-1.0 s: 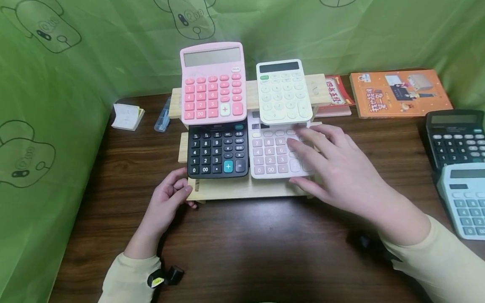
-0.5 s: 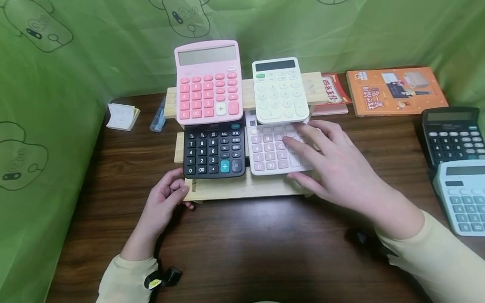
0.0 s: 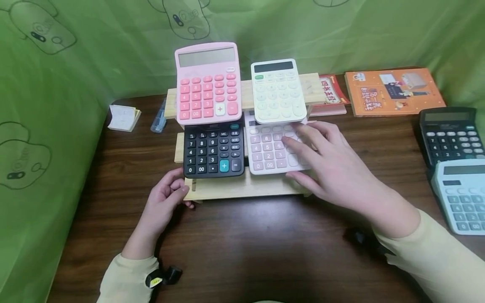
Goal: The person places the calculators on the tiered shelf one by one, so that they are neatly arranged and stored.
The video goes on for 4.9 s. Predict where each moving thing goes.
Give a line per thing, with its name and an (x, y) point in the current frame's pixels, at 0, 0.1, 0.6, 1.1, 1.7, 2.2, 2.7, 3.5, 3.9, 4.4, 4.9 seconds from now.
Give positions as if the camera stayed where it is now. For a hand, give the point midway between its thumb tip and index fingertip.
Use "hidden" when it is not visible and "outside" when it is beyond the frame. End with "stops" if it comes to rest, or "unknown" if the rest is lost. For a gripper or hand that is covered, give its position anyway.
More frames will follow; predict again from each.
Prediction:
light blue calculator: (465, 198) (465, 198) (465, 198) (465, 198) (467, 191) (354, 195) (310, 204) (276, 205) (261, 200) (245, 198) (231, 194)
right hand: (286, 158) (286, 159) (328, 161) (458, 174) (462, 179) (341, 191) (299, 208) (274, 226) (275, 214) (262, 215) (247, 211)

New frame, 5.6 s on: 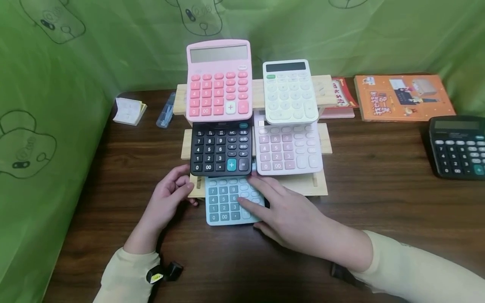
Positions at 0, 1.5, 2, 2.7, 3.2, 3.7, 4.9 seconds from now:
black calculator: (461, 148) (461, 148) (461, 148) (461, 148) (461, 148) (456, 148) (436, 149)
right hand: (245, 217) (236, 215) (247, 227) (322, 214) (397, 139) (452, 111) (442, 124)

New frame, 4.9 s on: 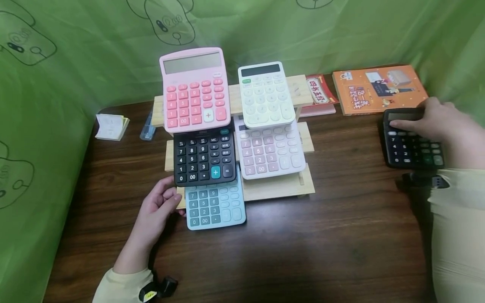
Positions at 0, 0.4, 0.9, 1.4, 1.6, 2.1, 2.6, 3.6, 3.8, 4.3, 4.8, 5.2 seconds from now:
black calculator: (413, 138) (386, 144) (363, 151) (348, 157) (345, 157) (338, 161) (339, 162) (335, 187) (332, 187) (333, 198) (325, 208) (324, 209)
right hand: (417, 113) (392, 116) (367, 125) (343, 128) (328, 129) (313, 145) (314, 152) (312, 180) (310, 183) (308, 190) (302, 203) (298, 206)

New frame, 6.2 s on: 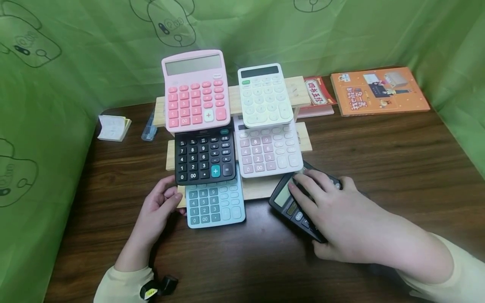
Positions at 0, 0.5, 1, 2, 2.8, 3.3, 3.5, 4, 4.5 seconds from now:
black calculator: (314, 207) (308, 213) (293, 212) (276, 203) (275, 192) (273, 187) (274, 186) (270, 184) (269, 183)
right hand: (299, 217) (291, 227) (281, 234) (277, 215) (271, 207) (273, 203) (275, 204) (275, 201) (277, 199)

